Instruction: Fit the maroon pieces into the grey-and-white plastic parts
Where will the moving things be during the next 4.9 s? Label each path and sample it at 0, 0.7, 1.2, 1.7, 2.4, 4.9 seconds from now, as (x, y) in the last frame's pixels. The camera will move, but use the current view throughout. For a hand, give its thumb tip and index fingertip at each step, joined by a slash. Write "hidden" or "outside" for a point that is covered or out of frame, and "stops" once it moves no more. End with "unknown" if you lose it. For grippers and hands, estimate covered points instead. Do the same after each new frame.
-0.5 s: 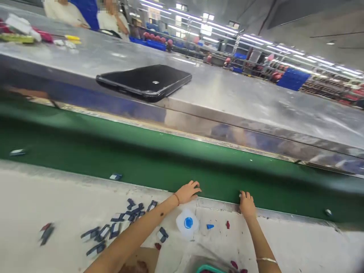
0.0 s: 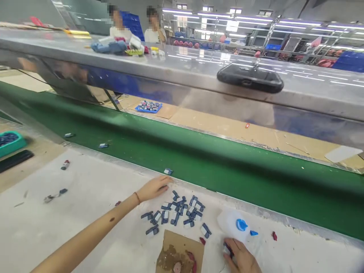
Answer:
white glue bottle with blue nozzle: (234, 225) (234, 225) (234, 225) (234, 225) (234, 225) outside
grey-and-white plastic part: (227, 249) (214, 245) stops
grey-and-white plastic part: (168, 172) (155, 187) (144, 192) stops
maroon piece: hidden hidden hidden hidden (184, 267) outside
left hand: (168, 184)/(175, 183) (150, 209)/(156, 196) outside outside outside outside
right hand: (223, 256)/(219, 240) outside outside outside (184, 264)/(188, 262) outside

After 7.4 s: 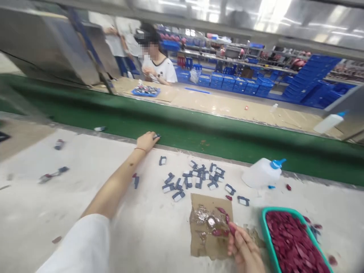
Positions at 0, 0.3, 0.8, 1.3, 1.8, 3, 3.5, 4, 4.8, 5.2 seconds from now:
grey-and-white plastic part: (156, 137) (160, 165) (186, 205) (188, 206) (189, 209) (191, 223) (189, 229) (193, 234) (176, 216) (183, 179)
maroon piece: hidden (229, 225) (214, 221) (210, 220) (212, 217) (199, 220) (199, 220) (201, 222) (184, 210) (193, 176)
left hand: (162, 138)/(159, 137) (166, 164)/(165, 160) (190, 219)/(189, 210) (192, 212)/(191, 208) (194, 217)/(197, 216) (197, 219)/(198, 229) (197, 226)/(201, 226) (198, 228)/(201, 230) (184, 209)/(185, 208) (190, 177)/(190, 177)

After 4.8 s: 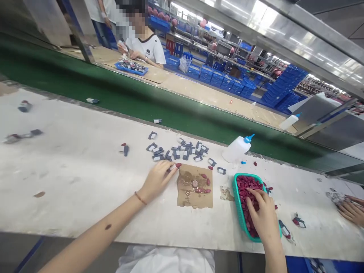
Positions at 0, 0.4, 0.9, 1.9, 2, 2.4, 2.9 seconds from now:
grey-and-white plastic part: (171, 168) (178, 143) (201, 126) stops
grey-and-white plastic part: (158, 121) (158, 121) (178, 119) (186, 160) stops
maroon piece: (178, 165) (186, 141) (202, 124) stops
left hand: (177, 168)/(177, 169) (183, 144)/(182, 146) (179, 124)/(180, 121) (190, 166)/(186, 168) (191, 167)/(188, 169) (190, 164)/(186, 169) (189, 163)/(187, 170)

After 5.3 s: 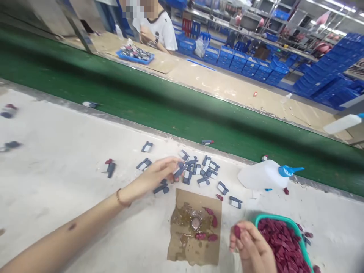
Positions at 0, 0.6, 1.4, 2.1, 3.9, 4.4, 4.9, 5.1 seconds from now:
grey-and-white plastic part: (180, 170) (175, 213) (168, 214) (165, 229) (197, 139) stops
grey-and-white plastic part: (90, 105) (90, 105) (90, 105) (90, 105) hidden (157, 129) (166, 205) (179, 210)
maroon piece: (237, 231) (200, 218) (190, 215) (171, 223) (200, 135) stops
left hand: (180, 162)/(185, 164) (182, 216)/(181, 213) (180, 228)/(186, 218) (184, 237)/(170, 247) (176, 136)/(180, 127) (170, 125)/(174, 131) (186, 201)/(185, 196) (187, 212)/(186, 204)
right hand: (236, 230)/(228, 229) (205, 218)/(205, 223) (198, 218)/(199, 227) (183, 230)/(186, 236) (276, 251)/(271, 239) unknown

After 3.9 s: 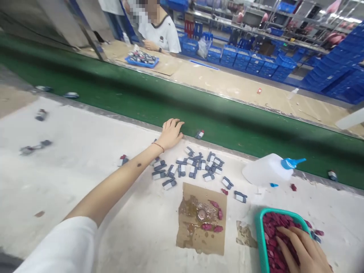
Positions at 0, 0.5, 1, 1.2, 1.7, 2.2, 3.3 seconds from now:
grey-and-white plastic part: hidden (165, 126) (176, 187) (187, 195) (188, 197) (182, 192) (188, 215)
maroon piece: hidden hidden hidden (214, 206) (223, 205) (200, 214) (201, 215)
left hand: (182, 134)/(185, 126) (176, 124)/(180, 130) (192, 192)/(191, 189) (193, 202)/(192, 197) (192, 203)/(193, 201) (188, 196)/(191, 190) (194, 222)/(188, 231)

